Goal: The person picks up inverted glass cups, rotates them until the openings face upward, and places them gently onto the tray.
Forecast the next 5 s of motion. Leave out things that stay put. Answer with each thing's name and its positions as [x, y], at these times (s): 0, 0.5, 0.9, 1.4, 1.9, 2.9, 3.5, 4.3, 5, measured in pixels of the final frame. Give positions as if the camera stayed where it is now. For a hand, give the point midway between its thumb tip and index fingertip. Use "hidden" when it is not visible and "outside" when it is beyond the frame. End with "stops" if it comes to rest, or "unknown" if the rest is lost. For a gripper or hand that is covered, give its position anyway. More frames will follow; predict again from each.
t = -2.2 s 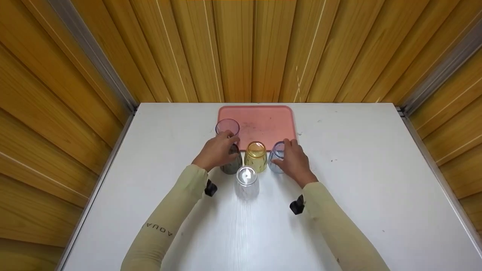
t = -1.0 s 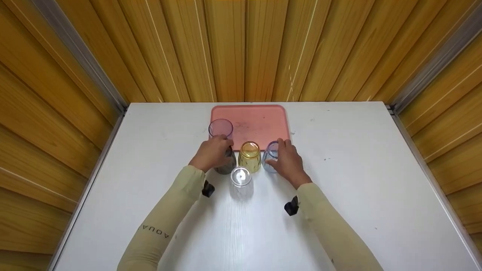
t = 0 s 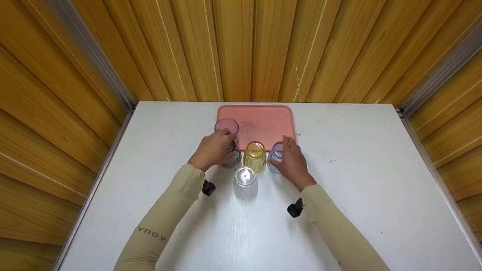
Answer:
smoky gray glass cup: [232, 156] [234, 153] [235, 150] [236, 149] [239, 148] [253, 147] [254, 146] [259, 146] [258, 147]
left hand: [240, 151] [241, 148] [243, 146] [244, 144] [246, 142] [258, 139] [258, 138] [261, 141] [259, 149]
right hand: [281, 150] [277, 148] [272, 147] [263, 148] [258, 150] [257, 151] [258, 149] [262, 150] [264, 150]

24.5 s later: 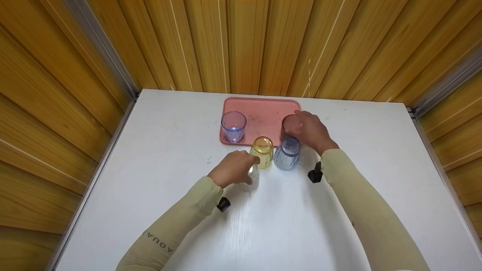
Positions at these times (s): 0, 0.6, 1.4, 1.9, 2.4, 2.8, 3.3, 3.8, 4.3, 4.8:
clear colorless glass cup: [251, 177] [251, 176] [249, 176] [248, 174] [249, 171] [251, 171] [255, 169] [260, 166] [263, 165] [267, 161]
left hand: [258, 177] [259, 177] [258, 174] [258, 171] [257, 168] [260, 166] [263, 163] [268, 159] [270, 155] [271, 152]
right hand: [295, 123] [295, 126] [294, 130] [290, 133] [286, 136] [283, 141] [279, 148] [277, 155] [274, 159] [272, 162]

